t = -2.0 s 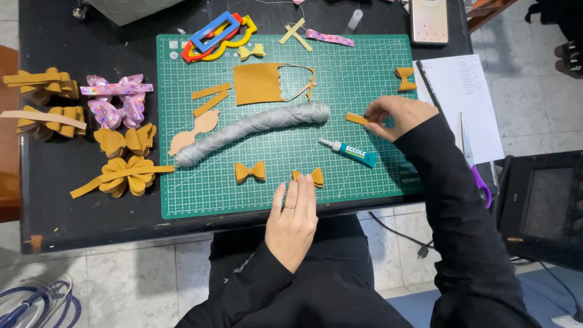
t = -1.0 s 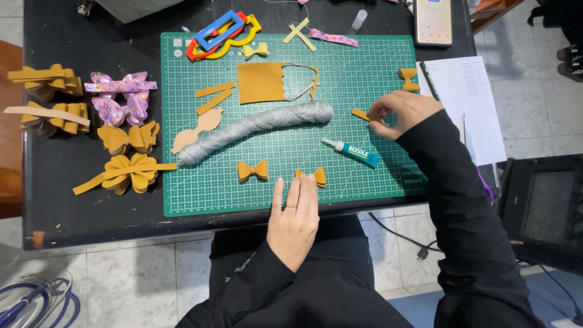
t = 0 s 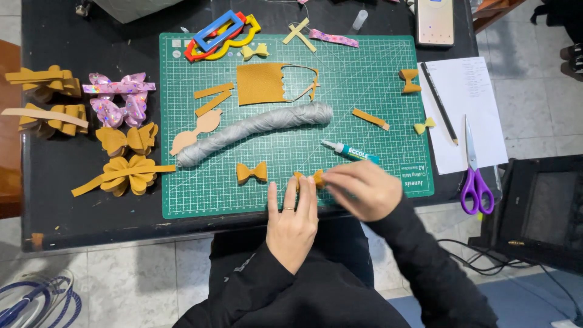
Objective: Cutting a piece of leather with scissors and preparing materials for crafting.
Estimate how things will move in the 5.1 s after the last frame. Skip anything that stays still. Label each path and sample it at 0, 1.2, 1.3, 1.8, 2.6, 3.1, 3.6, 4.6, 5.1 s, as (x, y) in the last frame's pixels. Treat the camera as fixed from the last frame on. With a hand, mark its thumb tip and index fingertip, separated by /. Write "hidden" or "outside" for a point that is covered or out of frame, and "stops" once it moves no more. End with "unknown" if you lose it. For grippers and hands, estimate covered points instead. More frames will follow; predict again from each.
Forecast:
mustard leather bow: (310, 179) (305, 180) (304, 179) (305, 180) (306, 181) (312, 181) (305, 180) (244, 168) (215, 170)
mustard leather bow: (251, 172) (251, 172) (251, 172) (251, 172) (251, 172) (251, 172) (251, 172) (243, 169) (219, 171)
left hand: (305, 207)/(311, 180) (300, 203)/(307, 181) (299, 202)/(307, 180) (297, 198)/(307, 181) (299, 202)/(307, 182) (304, 181)/(308, 174) (301, 178)/(300, 173) (241, 175)/(238, 159) (212, 177)/(210, 162)
right hand: (330, 187)/(324, 179) (320, 190)/(313, 181) (320, 190)/(313, 181) (318, 190)/(312, 182) (318, 193)/(316, 185) (317, 186)/(315, 173) (321, 194)/(322, 165) (366, 117)/(373, 109) (369, 118)/(378, 112)

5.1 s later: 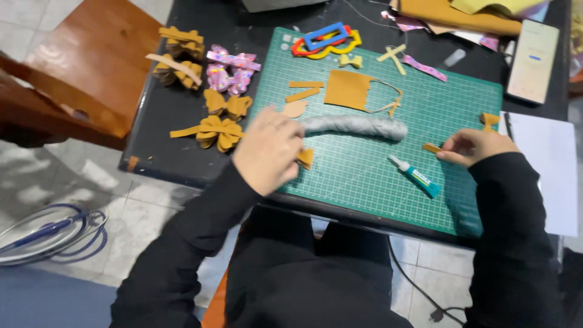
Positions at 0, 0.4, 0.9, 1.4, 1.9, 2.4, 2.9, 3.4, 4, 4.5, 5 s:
mustard leather strip: (435, 150) (439, 146) (441, 146) (387, 114) (161, 91) (170, 94) (178, 97) stops
mustard leather bow: (302, 157) (172, 102) (179, 99) stops
mustard leather bow: (301, 159) (171, 105) (178, 102) (172, 99) hidden hidden hidden hidden hidden hidden hidden
gray thread roll: (342, 124) (342, 124) (342, 124) (342, 124) (342, 124) (342, 124) (342, 124) (342, 124) (407, 92) (413, 55) (414, 60)
left hand: (293, 163)/(296, 150) (168, 104)/(164, 95) (174, 100)/(174, 92) (147, 95)/(133, 76) (160, 108)/(146, 83) (165, 108)/(153, 87) (142, 118)/(133, 102) (272, 164)/(266, 146) (336, 86)/(331, 79) (359, 38)/(359, 33) (354, 44)/(355, 26)
right hand: (439, 156)/(450, 154) (443, 154)/(452, 149) (445, 155)/(453, 150) (391, 123)/(401, 116) (166, 92)/(168, 87) (176, 95)/(176, 89) (316, 60)/(319, 46) (367, 104)/(380, 83) (466, 106)/(479, 90) (467, 74)/(465, 72) (473, 76)/(470, 78)

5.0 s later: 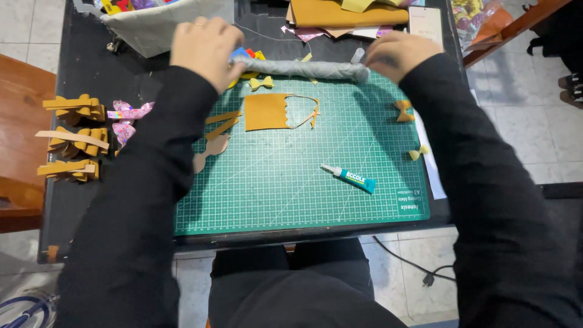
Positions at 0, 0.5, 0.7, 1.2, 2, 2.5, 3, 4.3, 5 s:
small mustard leather bow: (404, 111) (414, 111) (423, 110) (272, 200) (230, 137) (199, 103) (194, 107) stops
square leather piece with tan back: (266, 111) (266, 111) (266, 111) (266, 111) (266, 111) (266, 111) (262, 110) (278, 209) (295, 211)
teal glue tube: (352, 178) (352, 178) (352, 178) (352, 178) (352, 178) (352, 178) (352, 178) (363, 169) (367, 168)
left hand: (245, 60)/(238, 41) (250, 232)/(250, 213) (252, 243)/(254, 228) (266, 217)/(261, 198) (221, 140)/(220, 133) (185, 97)/(191, 91) (199, 142)/(199, 142) (294, 228)/(296, 220) (307, 219)/(321, 214)
right hand: (368, 65)/(367, 67) (408, 125)/(423, 116) (419, 125)/(432, 118) (285, 206)/(285, 189) (298, 214)/(296, 203) (342, 176)/(336, 153) (278, 132)/(276, 112) (362, 173)/(363, 161) (470, 235)/(488, 212)

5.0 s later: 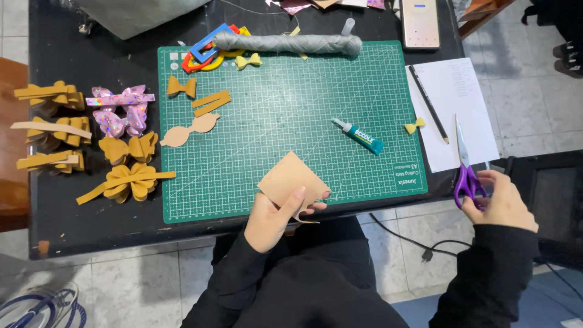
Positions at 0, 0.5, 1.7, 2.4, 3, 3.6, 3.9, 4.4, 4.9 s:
square leather piece with tan back: (291, 183) (295, 182) (273, 169) (289, 182) (285, 182) (286, 185) (284, 186) (286, 187) (290, 189)
purple-handled scissors: (465, 162) (475, 216) (327, 230) (322, 213) (320, 210) (322, 215) (324, 218) (326, 223) (329, 219)
left hand: (303, 188)/(317, 185) (314, 196)/(319, 194) (298, 175)/(300, 182) (316, 194)/(304, 202) (316, 194)/(307, 213) (317, 197)/(309, 221) (318, 200)/(312, 225) (317, 202)/(313, 235) (321, 201)/(298, 163)
right hand: (465, 202)/(482, 178) (431, 216)/(442, 214) (325, 276)/(320, 260) (310, 255)/(299, 241) (307, 252)/(298, 245) (312, 256)/(307, 252) (314, 260)/(313, 248) (317, 263)/(317, 253) (319, 263)/(312, 248)

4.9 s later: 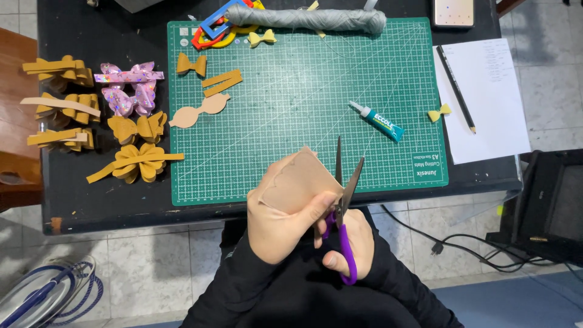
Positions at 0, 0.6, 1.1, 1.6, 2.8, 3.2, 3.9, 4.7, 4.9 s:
square leather piece with tan back: (300, 182) (300, 180) (303, 182) (304, 184) (307, 186) (307, 184) (310, 188) (316, 192) (316, 193)
purple-handled scissors: (340, 216) (345, 222) (349, 228) (349, 230) (347, 228) (347, 226) (348, 224) stops
left hand: (332, 195)/(309, 153) (331, 197)/(308, 152) (333, 204)/(318, 153) (333, 207)/(319, 154) (334, 205)/(315, 207) (332, 196)/(311, 206) (335, 199)/(302, 215) (337, 197)/(323, 209) (338, 198)/(322, 211)
right hand: (328, 259)/(321, 241) (334, 267)/(335, 248) (343, 275)/(345, 256) (341, 275)/(349, 258) (332, 269)/(345, 256) (330, 269)/(343, 255) (330, 264)/(346, 253) (332, 260)/(342, 249) (331, 260)/(342, 250)

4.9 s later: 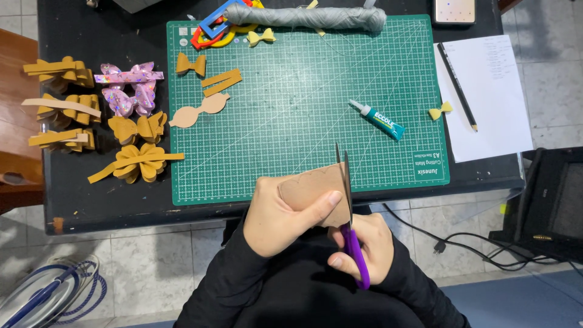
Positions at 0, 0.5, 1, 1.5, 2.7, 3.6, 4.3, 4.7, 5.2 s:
square leather piece with tan back: (315, 191) (321, 198) (321, 199) (319, 198) (326, 178) (319, 181) (312, 168) (295, 173) (305, 173)
purple-handled scissors: (350, 220) (352, 217) (352, 219) (352, 219) (355, 200) (360, 210) (342, 203) (335, 206) (344, 209)
left hand: (337, 196)/(321, 209) (342, 199)/(341, 197) (342, 200)/(337, 205) (337, 196)/(342, 191) (344, 184)/(338, 183) (338, 191)/(315, 202) (309, 199)/(309, 193) (305, 183)/(305, 179) (326, 182)/(317, 181)
right hand: (331, 258)/(342, 249) (338, 262)/(334, 245) (336, 258)/(341, 249) (336, 258)/(345, 249) (338, 238)/(331, 234) (344, 251)/(353, 240) (323, 242)/(333, 234) (316, 245)/(327, 235) (322, 245)/(332, 235)

